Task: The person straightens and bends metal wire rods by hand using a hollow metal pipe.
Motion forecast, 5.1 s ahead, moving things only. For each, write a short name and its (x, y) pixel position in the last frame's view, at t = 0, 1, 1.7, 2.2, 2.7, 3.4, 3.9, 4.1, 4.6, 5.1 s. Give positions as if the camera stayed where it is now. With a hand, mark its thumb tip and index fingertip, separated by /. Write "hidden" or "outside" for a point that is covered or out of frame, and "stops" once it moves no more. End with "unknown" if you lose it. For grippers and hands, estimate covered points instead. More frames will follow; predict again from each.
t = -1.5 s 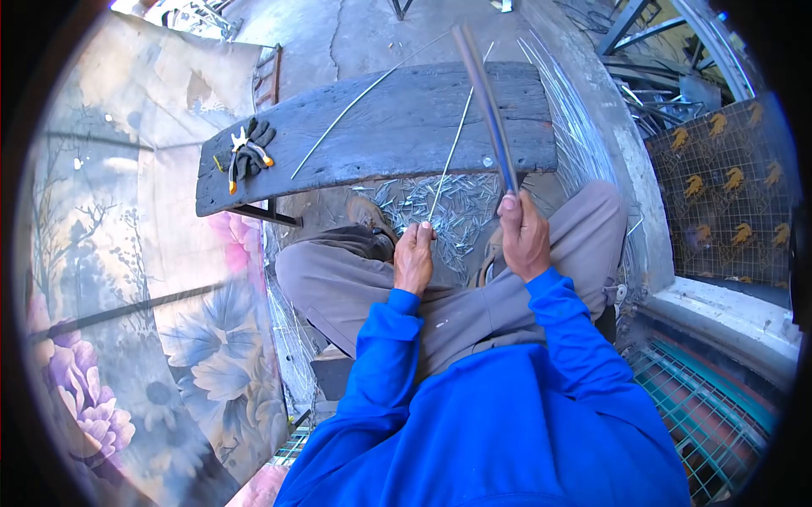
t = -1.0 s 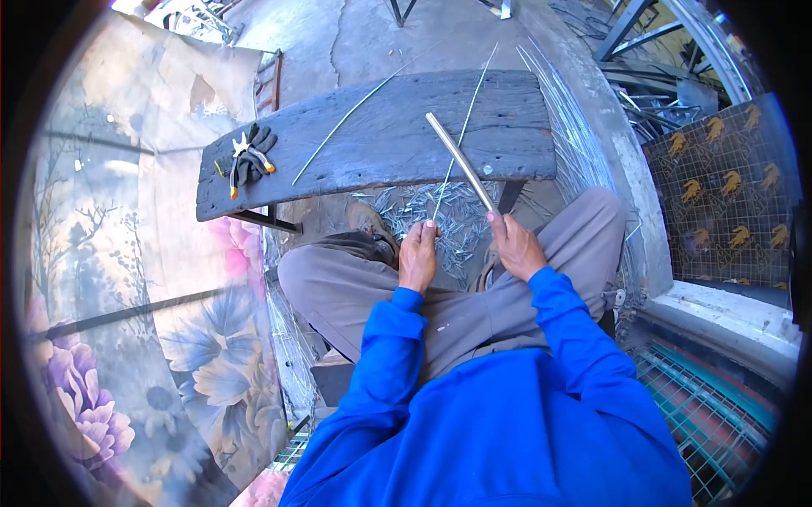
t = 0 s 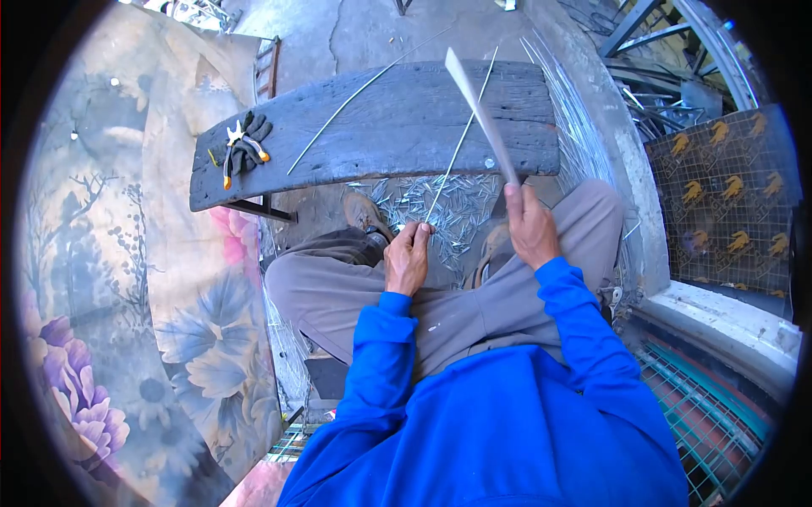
hollow metal pipe: (487, 124) (464, 150) (479, 141) (476, 150) (501, 102) (483, 126) (483, 126) (506, 106) (482, 121) (509, 117)
thin metal wire rod: (462, 137) (458, 137) (452, 135) (441, 138) (449, 148) (448, 151) (442, 145) (427, 147) (436, 154) (436, 153)
left hand: (424, 225)/(427, 230) (423, 229)/(430, 242) (401, 215)/(400, 222) (387, 216)/(385, 232) (390, 226)/(387, 237) (390, 227)/(384, 242) (377, 214)/(372, 230) (359, 206)/(352, 222) (363, 220)/(352, 236) (361, 218)/(348, 236)
right hand: (509, 190)/(519, 206) (498, 204)/(513, 224) (505, 193)/(516, 210) (503, 202)/(514, 220) (512, 177)/(514, 191) (507, 191)/(513, 203) (502, 193)/(509, 207) (522, 175)/(515, 199) (501, 191)/(505, 207) (516, 179)/(520, 191)

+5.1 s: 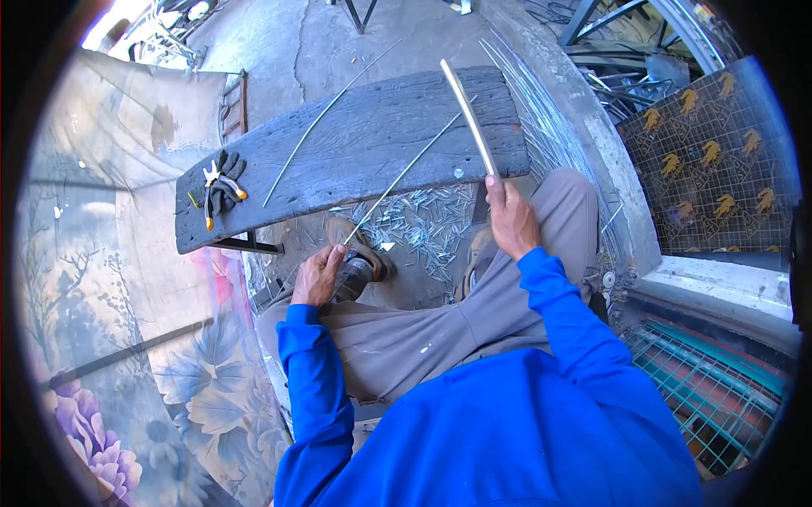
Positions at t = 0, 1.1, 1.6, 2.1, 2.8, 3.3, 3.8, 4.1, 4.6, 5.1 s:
hollow metal pipe: (473, 123) (478, 109) (446, 156) (481, 107) (461, 136) (464, 141) (459, 144) stops
left hand: (341, 245)/(332, 264) (344, 239)/(344, 239) (345, 238)/(346, 241) (344, 242)/(345, 248) stops
right hand: (488, 184)/(495, 195) (494, 191)/(492, 206) (473, 207)/(487, 219) (494, 189)/(494, 202) (486, 187)/(496, 203) (487, 185)/(494, 211) (485, 195)/(491, 217) stops

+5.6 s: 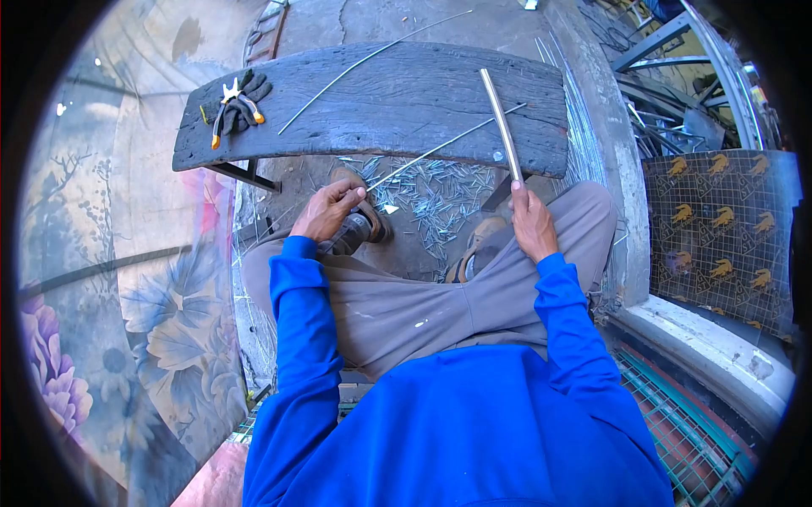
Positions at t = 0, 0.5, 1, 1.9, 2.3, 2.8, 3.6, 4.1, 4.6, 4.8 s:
hollow metal pipe: (504, 128) (504, 128) (506, 112) (526, 111) (526, 115) (516, 128) (505, 116) (496, 131) (571, 88) (534, 102)
thin metal wire rod: (443, 146) (442, 145) (459, 141) (439, 150) (440, 148) (464, 136) (484, 126) (481, 125) (471, 131) (459, 138)
left hand: (361, 193)/(360, 200) (362, 191)/(361, 197) (386, 187)/(381, 189) (368, 196)/(366, 202) (364, 195)/(363, 204) (391, 184)/(387, 191) (420, 166)/(413, 176) (412, 173)/(408, 176) (396, 187)/(391, 183) (390, 187)/(385, 185)
right hand: (518, 183)/(513, 209) (518, 182)/(514, 209) (520, 191)/(519, 205) (537, 174)/(537, 188) (535, 170)/(529, 192) (525, 182)/(513, 210) (512, 195)/(513, 208) (512, 192)/(519, 207) (556, 170)/(549, 181) (535, 166)/(537, 178)

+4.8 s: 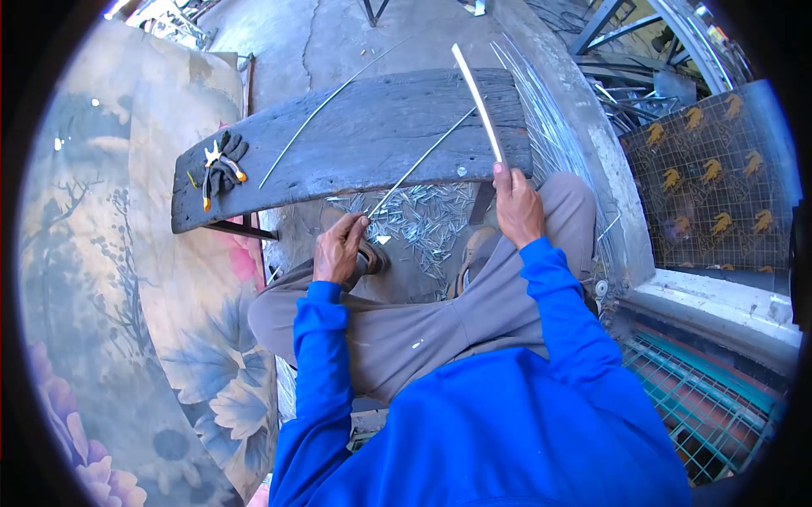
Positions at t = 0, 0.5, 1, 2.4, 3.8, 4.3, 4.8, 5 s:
hollow metal pipe: (482, 109) (479, 132) (445, 145) (440, 160) hidden (437, 162) (437, 140) (437, 162)
thin metal wire rod: (420, 161) (421, 159) (435, 149) (435, 135) (438, 136) (434, 141) (450, 138) (458, 127)
left hand: (364, 220)/(361, 219) (363, 218)/(365, 224) (382, 197)/(378, 206) (395, 192)/(395, 197) (392, 198)/(392, 204) (382, 201)/(383, 204) (402, 196)/(402, 201) (406, 190)/(406, 196)
right hand: (495, 171)/(503, 182) (496, 180)/(500, 198) (472, 209)/(481, 220) (468, 213)/(480, 222) unknown

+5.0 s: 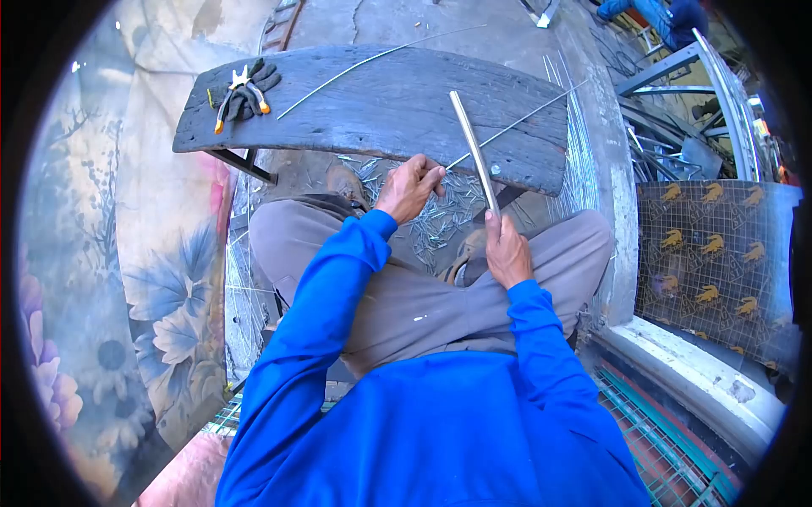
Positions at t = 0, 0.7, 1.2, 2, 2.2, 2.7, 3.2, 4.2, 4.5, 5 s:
hollow metal pipe: (477, 153) (540, 154) (527, 152) (534, 131) (538, 118) (498, 150) (531, 139) (553, 156) (560, 159) (563, 144)
thin metal wire rod: (510, 127) (517, 152) (547, 138) (457, 119) (471, 143) (463, 146) (460, 148) (482, 145) (543, 173) (589, 163)
left hand: (439, 171)/(436, 176) (517, 195)/(521, 204) (537, 150)/(551, 166) (397, 194)/(401, 204) (389, 204)/(389, 214) (374, 205)/(374, 217) (364, 209)/(366, 221) (408, 209)/(417, 221) (528, 195)/(552, 207) (572, 164)/(605, 178)
right hand: (490, 215)/(497, 229) (529, 212)/(512, 228) (520, 213)/(507, 226) (529, 194)/(518, 212) (533, 189)/(528, 206) (503, 212)/(508, 228) (514, 203)/(512, 222) (540, 203)/(519, 221) (552, 205)/(527, 223) (547, 207)/(524, 225)

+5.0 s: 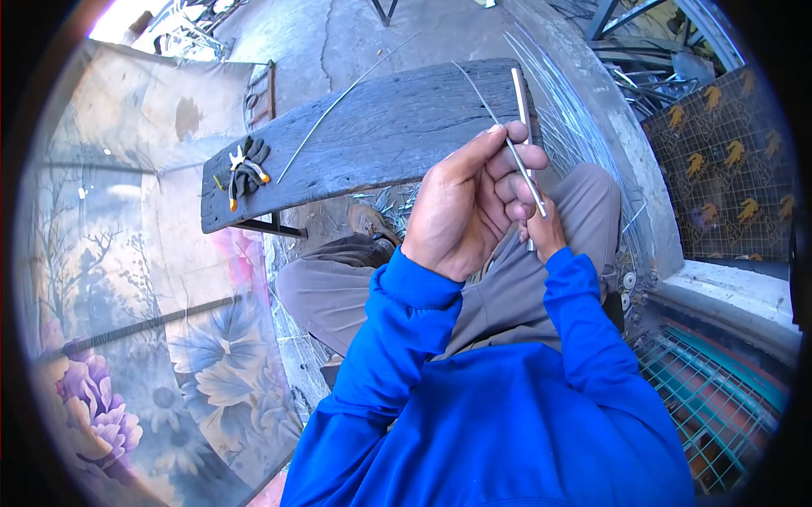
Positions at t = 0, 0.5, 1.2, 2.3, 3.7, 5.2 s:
hollow metal pipe: (523, 112) (507, 134) (464, 129) (475, 131) (511, 125) (473, 141)
thin metal wire rod: (496, 122) (447, 141) (428, 148) (423, 149) (514, 175) (418, 157)
left hand: (482, 132)/(518, 129) (408, 224)/(421, 232) (377, 228)/(383, 239) (368, 232)/(372, 243) (495, 189)/(532, 197) (354, 234)/(356, 240)
right hand: (531, 179)/(519, 205) (517, 190)/(516, 211) (487, 196)/(499, 210) (496, 186)/(507, 202) (520, 180)/(513, 205) (496, 202)/(510, 217)

